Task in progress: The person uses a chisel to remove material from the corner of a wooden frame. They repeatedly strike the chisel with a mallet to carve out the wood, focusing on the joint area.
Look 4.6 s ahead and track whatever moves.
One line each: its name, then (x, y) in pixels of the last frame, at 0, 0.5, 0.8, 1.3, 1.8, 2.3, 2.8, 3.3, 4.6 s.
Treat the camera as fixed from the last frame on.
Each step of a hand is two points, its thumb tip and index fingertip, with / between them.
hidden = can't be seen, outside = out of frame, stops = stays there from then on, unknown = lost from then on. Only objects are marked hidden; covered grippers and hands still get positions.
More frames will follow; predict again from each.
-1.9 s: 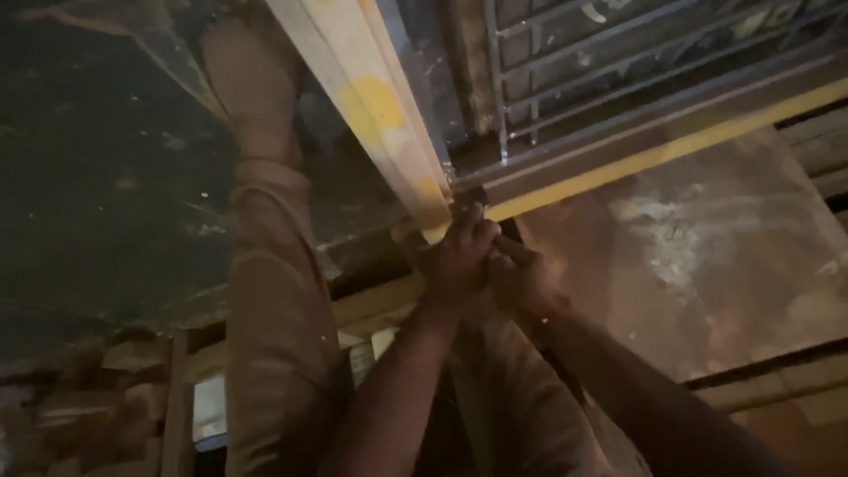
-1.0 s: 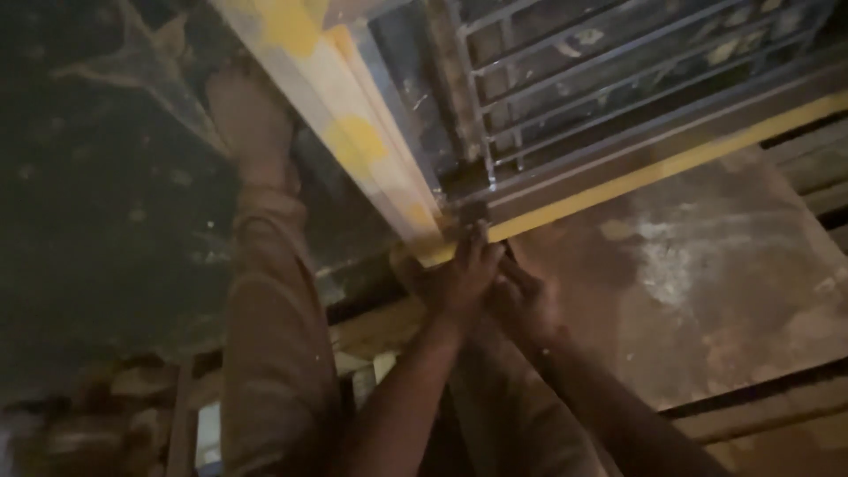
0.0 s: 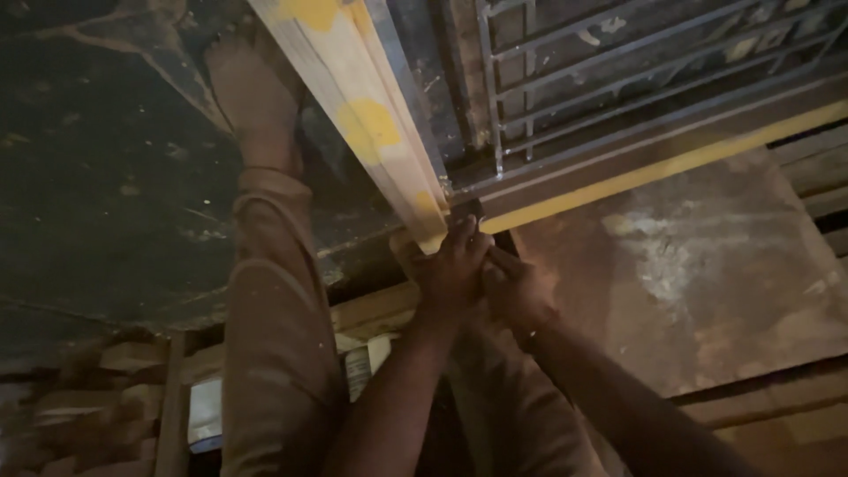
wide chisel with wooden handle: (482, 249) (468, 249) (488, 258) (434, 286) (437, 290) (433, 289) (441, 287) stops
left hand: (483, 258)/(481, 236) (468, 253)/(470, 240) (477, 259)/(456, 237) (451, 284)/(442, 294) (459, 296)/(445, 287) (459, 294)/(456, 300) stops
right hand: (492, 273)/(485, 252) (476, 273)/(471, 249) (486, 296)/(484, 279) (440, 255)/(421, 264) (435, 254)/(421, 267) (422, 253)/(409, 269) (441, 255)/(419, 268) (441, 270)/(421, 274) (435, 269)/(413, 275)

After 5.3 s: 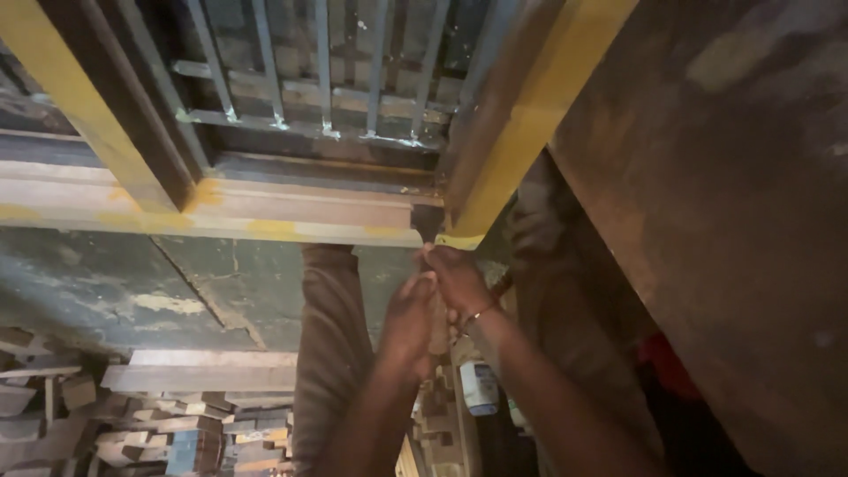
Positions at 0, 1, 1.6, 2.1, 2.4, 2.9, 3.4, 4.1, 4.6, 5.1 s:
wide chisel with wooden handle: (429, 270) (424, 263) (433, 257) (413, 269) (457, 290) (320, 301) (332, 287) (392, 300) (361, 282) (378, 295)
left hand: (428, 275)/(446, 278) (426, 271)/(436, 269) (434, 258)/(442, 261) (406, 284)/(414, 268) (313, 247)/(301, 211) (195, 227)/(184, 194) (162, 282)/(164, 239) outside outside (16, 355)/outside
right hand: (428, 245)/(419, 257) (424, 244)/(413, 257) (430, 232)/(417, 247) (413, 271)/(420, 267) (441, 298)/(443, 285) (299, 313)/(324, 282) (325, 307)/(340, 280) (388, 315)/(402, 291) (371, 296)/(381, 268) (383, 303)/(399, 278)

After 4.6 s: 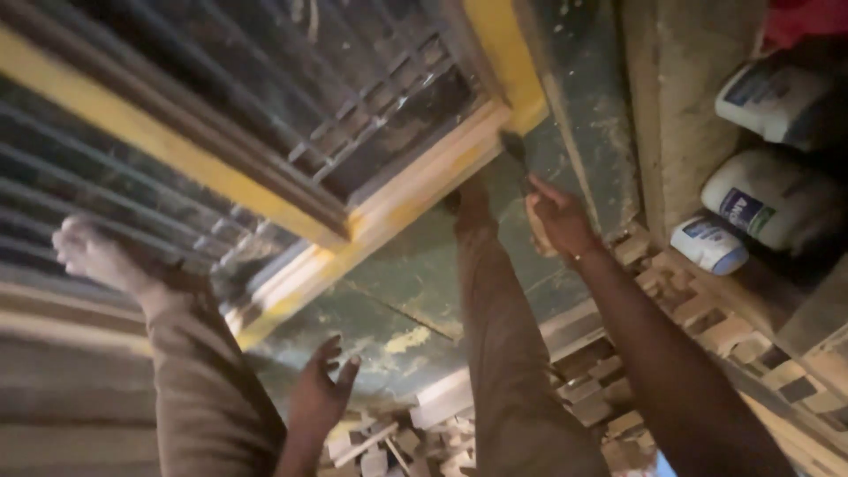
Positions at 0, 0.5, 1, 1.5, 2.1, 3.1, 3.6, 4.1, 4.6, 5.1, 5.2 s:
wide chisel with wooden handle: (530, 192) (545, 182) (367, 294) (391, 285) (392, 260) (390, 264) (404, 261) (393, 271) (392, 263) (394, 266) (394, 270)
left hand: (357, 356)/(332, 334) (366, 338)/(344, 319) (323, 321)/(302, 306) (346, 322)/(331, 289) (395, 263)/(387, 244) (387, 270)/(386, 251) (396, 257)/(393, 239) (386, 266)/(384, 249) stops
right hand: (544, 194)/(538, 172) (553, 184)/(551, 157) (367, 304)/(373, 287) (391, 299)/(401, 282) (401, 274)/(400, 255) (385, 275)/(387, 261) (406, 271)/(414, 252) (396, 280)/(404, 258) (395, 270)/(402, 256) (395, 274)/(398, 259) (399, 277)/(403, 260)

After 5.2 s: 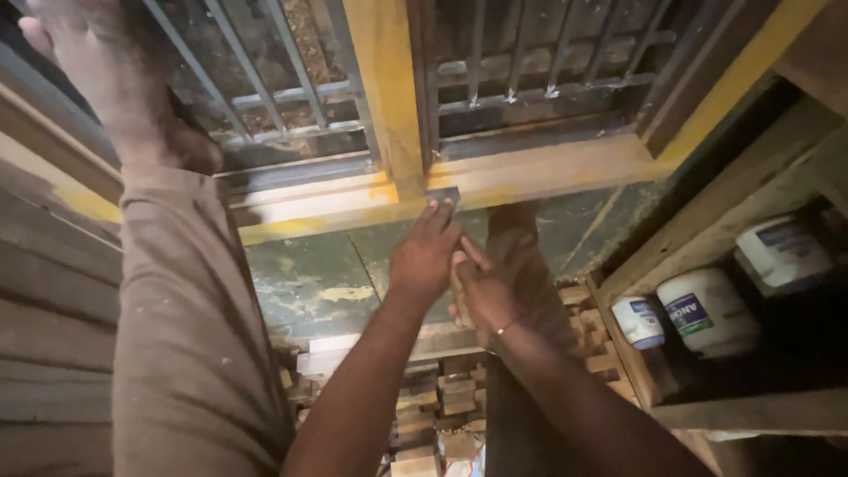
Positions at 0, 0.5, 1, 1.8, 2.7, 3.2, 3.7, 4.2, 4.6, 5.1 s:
wide chisel with wooden handle: (454, 252) (445, 245) (449, 244) (448, 229) (462, 243) (451, 242) (447, 238) (452, 219) (426, 252) (440, 252)
left hand: (453, 243)/(456, 224) (445, 238)/(450, 211) (450, 210)/(460, 229) (449, 214)/(461, 230) (457, 204)/(471, 216) (451, 203)/(463, 218) (448, 195)/(455, 205) (457, 222)/(457, 232) (446, 258)/(430, 241) (458, 249)/(436, 235)
right hand: (461, 262)/(460, 242) (449, 259)/(450, 239) (457, 250)/(454, 229) (459, 239)/(449, 227) (480, 263)/(473, 232) (462, 248)/(456, 224) (454, 241)/(452, 211) (470, 263)/(472, 233) (449, 236)/(426, 235) (445, 212)/(422, 228)

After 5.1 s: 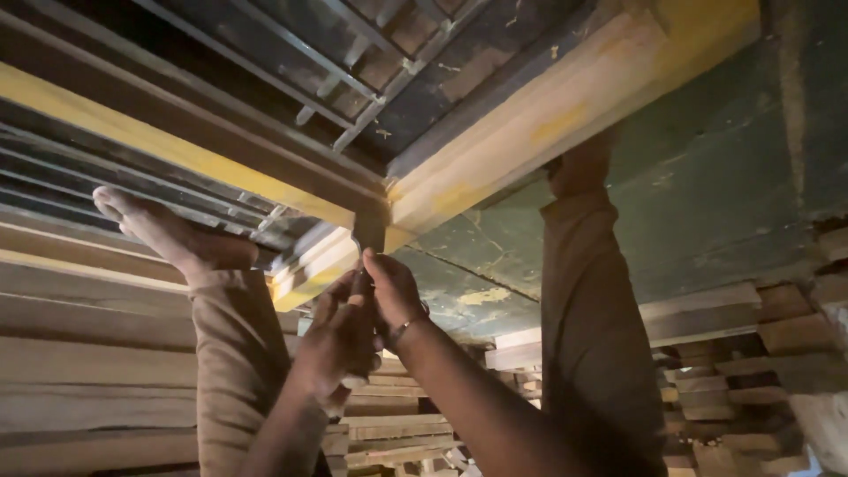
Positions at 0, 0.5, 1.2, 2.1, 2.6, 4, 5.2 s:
wide chisel with wooden handle: (360, 297) (359, 294) (362, 279) (351, 292) (362, 285) (365, 283) (356, 285)

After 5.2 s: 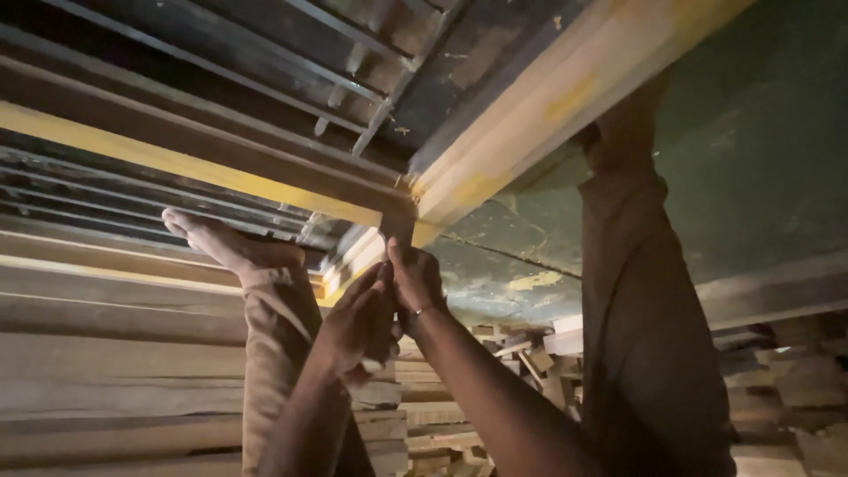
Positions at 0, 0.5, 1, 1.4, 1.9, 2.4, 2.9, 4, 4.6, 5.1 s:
wide chisel with wooden handle: (386, 278) (388, 282) (394, 281) (388, 281) (390, 283) (401, 283) (390, 286) (406, 273) (409, 273) (407, 282)
left hand: (378, 284)/(390, 266) (381, 285)/(394, 268) (394, 297)/(397, 271) (382, 281)/(399, 265) (385, 284)/(400, 265) (396, 292)/(396, 265) (387, 299)/(397, 272) (403, 272)/(409, 247) (399, 272)/(403, 248) (384, 303)/(394, 261)
right hand: (397, 243)/(388, 264) (395, 246)/(394, 271) (402, 246)/(396, 266) (398, 243)/(393, 267) (399, 244)/(393, 264) (397, 243)/(396, 267) (395, 251)/(392, 272) (407, 226)/(410, 252) (403, 216)/(411, 243) (427, 233)/(425, 255)

